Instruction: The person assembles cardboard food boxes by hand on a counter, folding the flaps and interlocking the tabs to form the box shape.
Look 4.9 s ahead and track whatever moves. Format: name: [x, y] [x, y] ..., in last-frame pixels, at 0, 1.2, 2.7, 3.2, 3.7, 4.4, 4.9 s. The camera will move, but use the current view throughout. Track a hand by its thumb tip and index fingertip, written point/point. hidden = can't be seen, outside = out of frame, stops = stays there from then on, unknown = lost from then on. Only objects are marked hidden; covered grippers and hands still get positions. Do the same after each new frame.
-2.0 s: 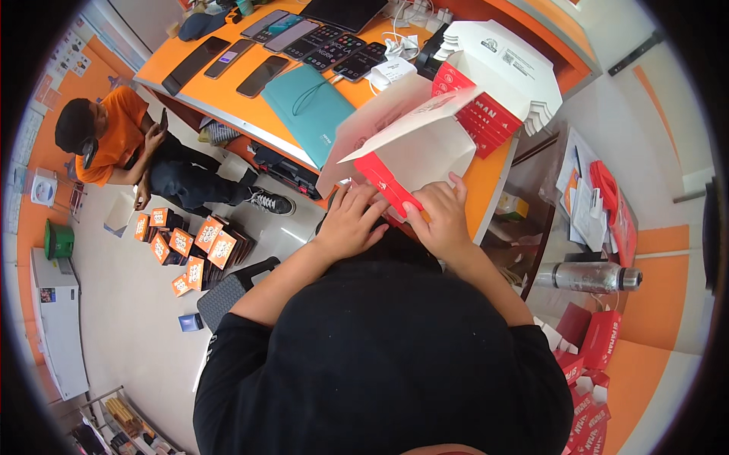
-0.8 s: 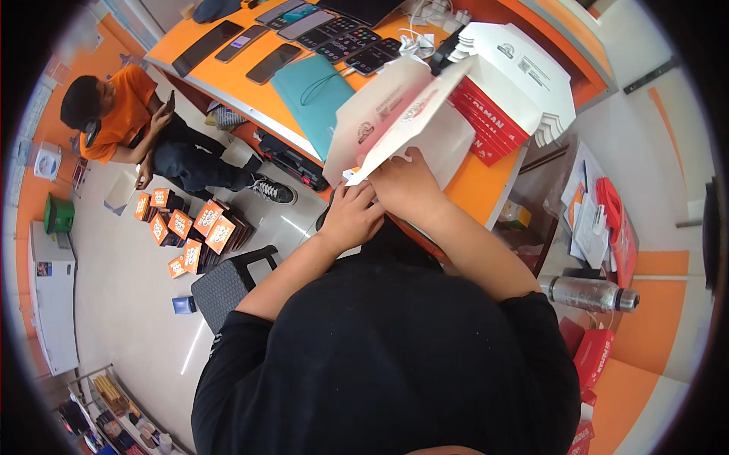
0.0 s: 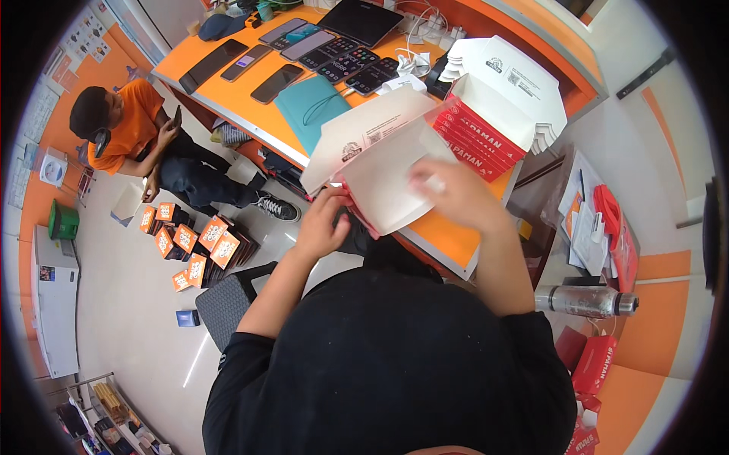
red and white cardboard food box (nested stack): [385, 168] [398, 186] [398, 189] [397, 189] [402, 192] [394, 199] [403, 210]
left hand: [351, 213]/[354, 198] [349, 176]/[350, 160] [341, 173]/[342, 167] [348, 181]/[352, 176] [340, 160]/[354, 159] [352, 192]/[350, 187] [358, 200]/[347, 192]
right hand: [418, 183]/[416, 164] [446, 176]/[444, 176] [449, 183]/[449, 174] [450, 184]/[443, 181] [470, 163]/[443, 156] [463, 190]/[453, 189] [470, 174]/[443, 167]

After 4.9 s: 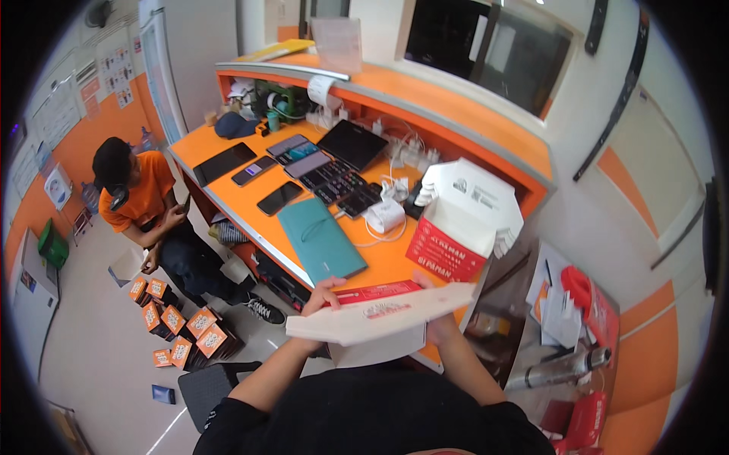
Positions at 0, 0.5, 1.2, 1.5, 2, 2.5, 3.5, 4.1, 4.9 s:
red and white cardboard food box (nested stack): [379, 318] [383, 318] [365, 308] [365, 297] [360, 277] [365, 269] [385, 265] [404, 267] [414, 280]
red and white cardboard food box: [587, 419] [587, 419] [587, 419] [587, 419] [587, 419] [587, 419] [587, 419] [587, 419] [614, 416]
left hand: [342, 311]/[332, 304] [343, 320]/[338, 293] [338, 306]/[333, 290] [324, 287]/[326, 283] [328, 306]/[315, 277] [334, 308]/[313, 277] [345, 286]/[344, 271] [363, 311]/[375, 296] [365, 314]/[367, 307]
right hand: [435, 284]/[413, 280] [442, 318]/[439, 292] [413, 308]/[411, 294] [413, 311]/[408, 292] [422, 307]/[408, 289] [422, 298]/[414, 280] [438, 294]/[422, 288] [587, 361]/[597, 359] [604, 415]/[613, 430]

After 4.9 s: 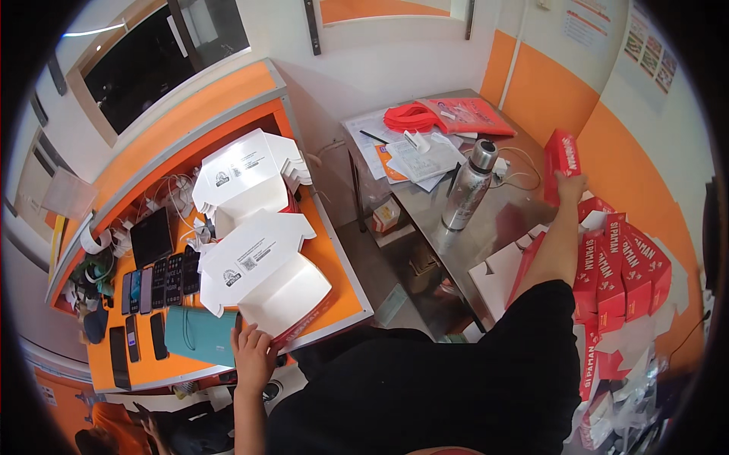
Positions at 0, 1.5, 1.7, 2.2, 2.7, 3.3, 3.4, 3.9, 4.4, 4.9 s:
red and white cardboard food box (nested stack): [271, 284] [246, 305] [250, 317] [248, 316] [249, 308] [246, 312] [251, 310] [251, 308] [252, 307] [269, 305]
red and white cardboard food box: [562, 163] [267, 300] [264, 297] [263, 304] [261, 293] [258, 293] [262, 289] [265, 284] [264, 288] hidden
left hand: [276, 345]/[270, 340] [303, 358]/[288, 346] [303, 353]/[287, 341] [303, 357]/[291, 343] [293, 351]/[282, 343] [288, 350]/[274, 343] [286, 350]/[274, 343] [279, 345]/[275, 339] [292, 337]/[276, 328] [309, 321]/[286, 320]
right hand: [552, 171]/[576, 171] [290, 338]/[283, 329] [282, 333]/[284, 323] [279, 330]/[285, 325] [287, 334]/[290, 327] [260, 340]/[254, 336] [260, 336]/[256, 332] [265, 335]/[266, 330] [270, 323]/[254, 320] [264, 235]/[250, 219]

